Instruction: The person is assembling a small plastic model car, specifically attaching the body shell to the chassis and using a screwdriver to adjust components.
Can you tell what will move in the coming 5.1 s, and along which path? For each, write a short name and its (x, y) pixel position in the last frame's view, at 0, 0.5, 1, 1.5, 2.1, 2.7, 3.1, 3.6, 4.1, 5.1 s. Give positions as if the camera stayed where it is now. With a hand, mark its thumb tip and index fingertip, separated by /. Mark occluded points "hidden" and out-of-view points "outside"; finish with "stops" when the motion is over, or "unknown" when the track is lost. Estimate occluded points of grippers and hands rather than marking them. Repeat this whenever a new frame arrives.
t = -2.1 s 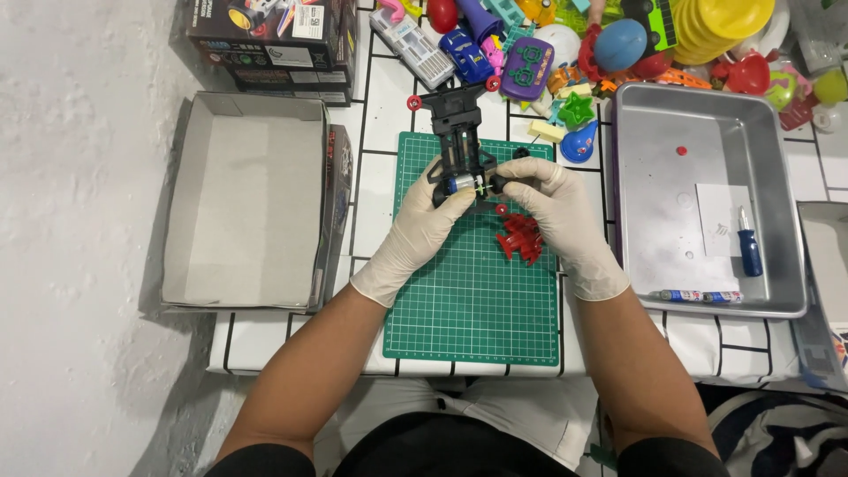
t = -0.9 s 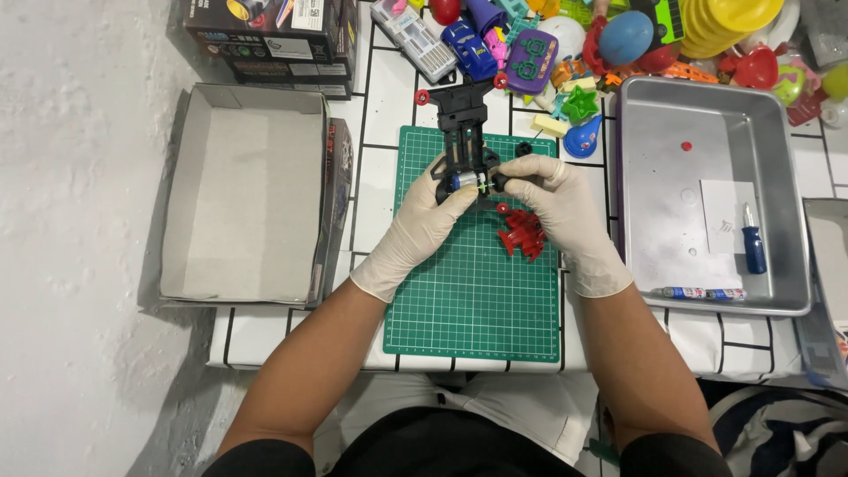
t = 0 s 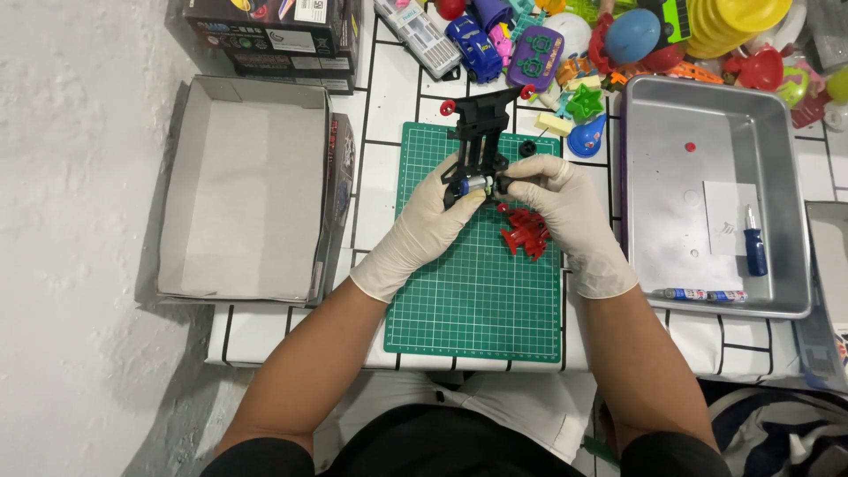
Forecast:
black model car chassis: (478, 148) (473, 143) (473, 142) (479, 143) (471, 140) (446, 134) (456, 166) (467, 173) (490, 191) (494, 183)
small black wheel: (504, 184) (498, 180) (500, 181) (506, 187) (502, 183) (475, 177) (486, 207) (494, 217) (506, 235) (507, 228)
small black wheel: (527, 148) (527, 148) (527, 148) (527, 148) (527, 148) (527, 148) (536, 152) (534, 173) (554, 161) (531, 157)
left hand: (488, 191)/(484, 144) (482, 187)/(474, 140) (485, 185)/(480, 149) (483, 185)/(473, 156) (480, 184)/(468, 159) (454, 175)/(434, 130) (467, 199)/(449, 142) (466, 210)/(448, 123) (482, 226)/(471, 137) (488, 219)/(479, 144)
right hand: (505, 185)/(507, 169) (500, 184)/(501, 169) (503, 185)/(506, 166) (518, 168)/(513, 172) (527, 191)/(514, 165) (526, 164)/(536, 131) (532, 160)/(528, 132) (530, 179)/(516, 152) (550, 169)/(552, 139) (514, 163)/(537, 142)

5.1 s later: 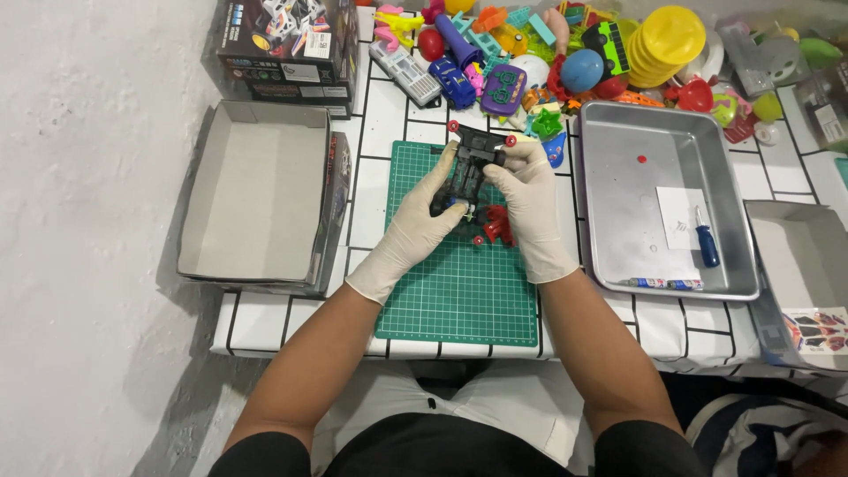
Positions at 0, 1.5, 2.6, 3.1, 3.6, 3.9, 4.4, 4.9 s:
black model car chassis: (469, 179) (477, 184) (475, 186) (477, 183) (481, 176) (478, 171) (471, 173) (436, 222)
small black wheel: (482, 217) (495, 218) (494, 219) (496, 219) (496, 211) (495, 209) (489, 209) (455, 256)
small black wheel: (500, 158) (508, 157) (504, 159) (509, 158) (513, 152) (509, 146) (498, 145) (459, 198)
small black wheel: hidden (449, 147) (453, 154) (458, 150) (464, 141) (460, 139) (450, 141) (417, 192)
left hand: (465, 207)/(454, 145) (446, 150)/(451, 131) (456, 159)/(451, 145) (461, 158)/(454, 137) (477, 181)/(471, 168) (474, 177)/(468, 166) (471, 177)/(463, 167) (433, 226)/(427, 220)
right hand: (485, 163)/(504, 146) (493, 158)/(516, 150) (486, 161)/(508, 153) (493, 160)/(515, 152) (489, 156)/(529, 136) (496, 155)/(531, 145) (487, 161)/(503, 140) (515, 157)/(517, 155)

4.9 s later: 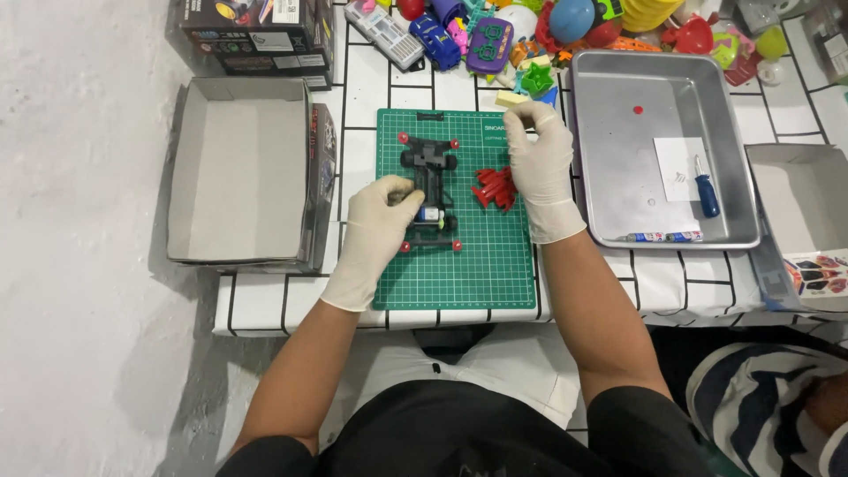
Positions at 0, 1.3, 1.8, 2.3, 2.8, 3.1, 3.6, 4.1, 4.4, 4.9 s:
black model car chassis: (429, 189) (442, 215) (442, 215) (442, 215) (442, 215) (437, 214) (432, 213) (438, 214) stops
small black wheel: (450, 223) (465, 244) (465, 244) (465, 244) (465, 244) (464, 242) (461, 238) (464, 242) stops
small black wheel: (450, 162) (462, 186) (462, 186) (462, 186) hidden hidden hidden hidden hidden hidden
small black wheel: (407, 159) hidden (419, 190) hidden hidden hidden hidden hidden hidden hidden
black plastic retaining bar: (431, 117) (431, 117) (439, 120) (460, 148) (457, 171) (436, 197) stops
left hand: (426, 193)/(419, 187) (418, 141)/(415, 143) (405, 122)/(424, 126) (436, 138)/(449, 142) (420, 151)/(433, 140) (440, 173)/(441, 163) (437, 169)/(444, 165) (446, 175)/(444, 164) (447, 177)/(444, 165) (447, 182)/(444, 174)
right hand: (507, 115)/(509, 112) (522, 122)/(510, 110) (518, 124)/(508, 112) (470, 145)/(462, 137) (455, 182)/(452, 165) (445, 204)/(442, 198) (445, 209)/(442, 203) (456, 206)/(453, 201) stops

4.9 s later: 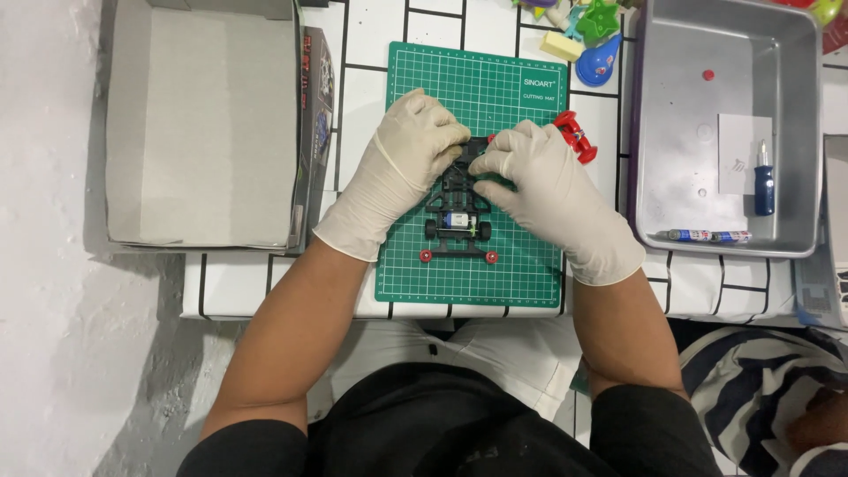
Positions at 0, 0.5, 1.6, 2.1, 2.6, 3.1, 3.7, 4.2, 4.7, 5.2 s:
black model car chassis: (458, 193) (455, 195) (455, 195) (458, 186) (459, 190) (460, 201) (469, 194) (488, 152) (458, 75) (462, 96)
red car body shell: (571, 139) (571, 139) (571, 139) (553, 175) (561, 196) (566, 203) (592, 208) (608, 195) (530, 97) (504, 100)
small black wheel: (485, 231) (485, 231) (484, 232) (483, 221) (482, 221) (486, 229) (487, 228) (498, 196) hidden hidden
small black wheel: hidden hidden hidden (485, 153) (483, 161) (486, 164) (493, 163) (527, 120) hidden hidden
small black wheel: hidden hidden hidden hidden hidden hidden hidden (471, 96) (431, 38) (433, 54)
black plastic retaining bar: (464, 182) (457, 185) (456, 184) (459, 177) (458, 181) (459, 193) (469, 188) (491, 143) hidden hidden
left hand: (470, 153)/(467, 142) (467, 153)/(463, 143) (467, 148)/(468, 142) (460, 134)/(462, 126) (466, 137)/(465, 129) (425, 172)/(413, 171) (455, 189)/(436, 197) (482, 141)/(464, 132) (468, 76)/(467, 46) (465, 87)/(476, 61)
right hand: (480, 187)/(482, 181) (475, 194)/(477, 186) (475, 190)/(473, 187) (554, 129)/(557, 114) (519, 200)/(520, 174) (524, 211)/(524, 196) (542, 207)/(544, 198) (555, 201)/(560, 197) (505, 154)/(504, 148) (487, 165)/(489, 159)

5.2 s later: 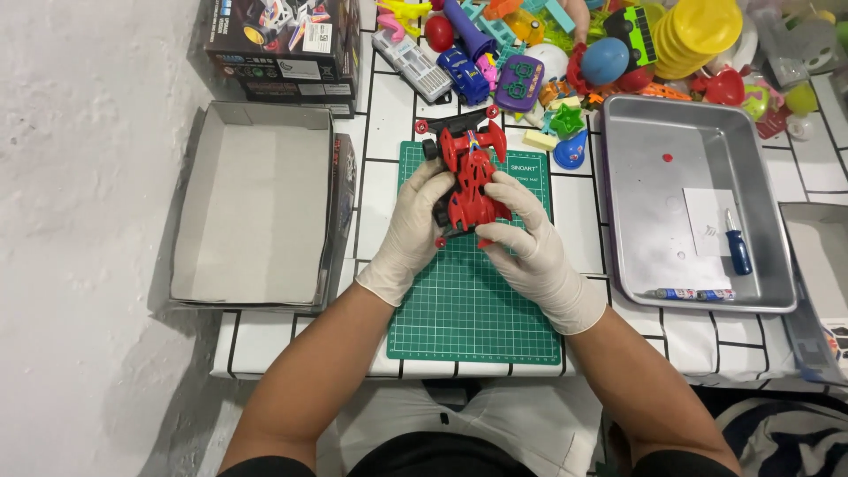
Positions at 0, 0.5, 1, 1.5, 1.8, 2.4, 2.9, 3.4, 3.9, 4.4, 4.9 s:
black model car chassis: (453, 179) (452, 184) (454, 185) (453, 186) (453, 187) (454, 184) (455, 184) (461, 185) (459, 184) (449, 178) (416, 157)
red car body shell: (473, 179) (471, 181) (472, 182) (470, 183) (473, 183) (473, 179) (470, 178) (467, 174) (462, 176) (450, 167) (415, 146)
small black wheel: hidden hidden hidden hidden hidden hidden hidden hidden (493, 212) (485, 201) (460, 170)
small black wheel: (431, 150) (434, 157) (437, 158) (435, 157) (434, 157) (435, 157) (436, 152) (436, 149) (433, 151) (417, 146) (377, 138)
left hand: (456, 172)/(463, 154) (450, 182)/(466, 159) (452, 182)/(468, 160) (451, 180)/(468, 160) (451, 183)/(467, 159) (450, 182)/(467, 156) (449, 184)/(463, 158) (467, 185)/(466, 150) (463, 181)/(460, 150) (464, 174)/(451, 141) (425, 152)/(411, 125)
right hand: (477, 231)/(477, 226) (474, 232)/(472, 228) (480, 233)/(477, 228) (477, 231)/(475, 227) (484, 233)/(481, 230) (482, 227)/(482, 226) (479, 224)/(485, 210) (468, 228)/(478, 196) (470, 222)/(470, 193) (482, 212)/(480, 172) (436, 211)/(433, 198)

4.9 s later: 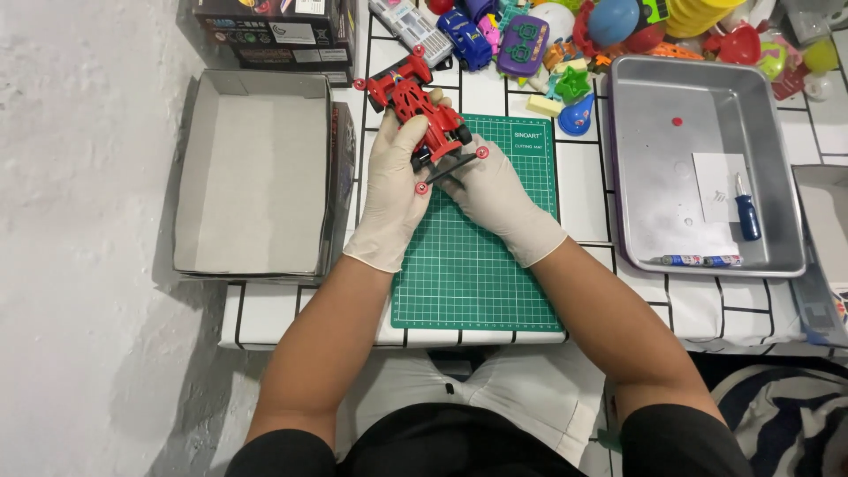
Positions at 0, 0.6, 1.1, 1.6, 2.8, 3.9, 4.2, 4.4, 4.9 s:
black model car chassis: (419, 121) (423, 125) (429, 134) (436, 147) stops
red car body shell: (417, 109) (418, 114) (425, 121) (432, 130) (434, 134) (430, 130) (431, 130) stops
small black wheel: (423, 74) (423, 86) (430, 97) hidden hidden hidden hidden hidden hidden
small black wheel: (378, 102) (381, 113) (387, 120) (398, 129) hidden hidden hidden hidden hidden
small black body latch: hidden (456, 187) (456, 175) (450, 170) stops
left hand: (427, 115)/(412, 88) (425, 117)/(416, 96) (429, 119)/(423, 103) (440, 121)/(436, 113) (437, 129)/(438, 122) (435, 126)/(431, 118) (436, 126)/(434, 117) stops
right hand: (440, 179)/(437, 166) (461, 189)/(462, 185) (461, 174)/(466, 183) (461, 177)/(457, 185) (467, 165)/(453, 159) (460, 163)/(460, 158) stops

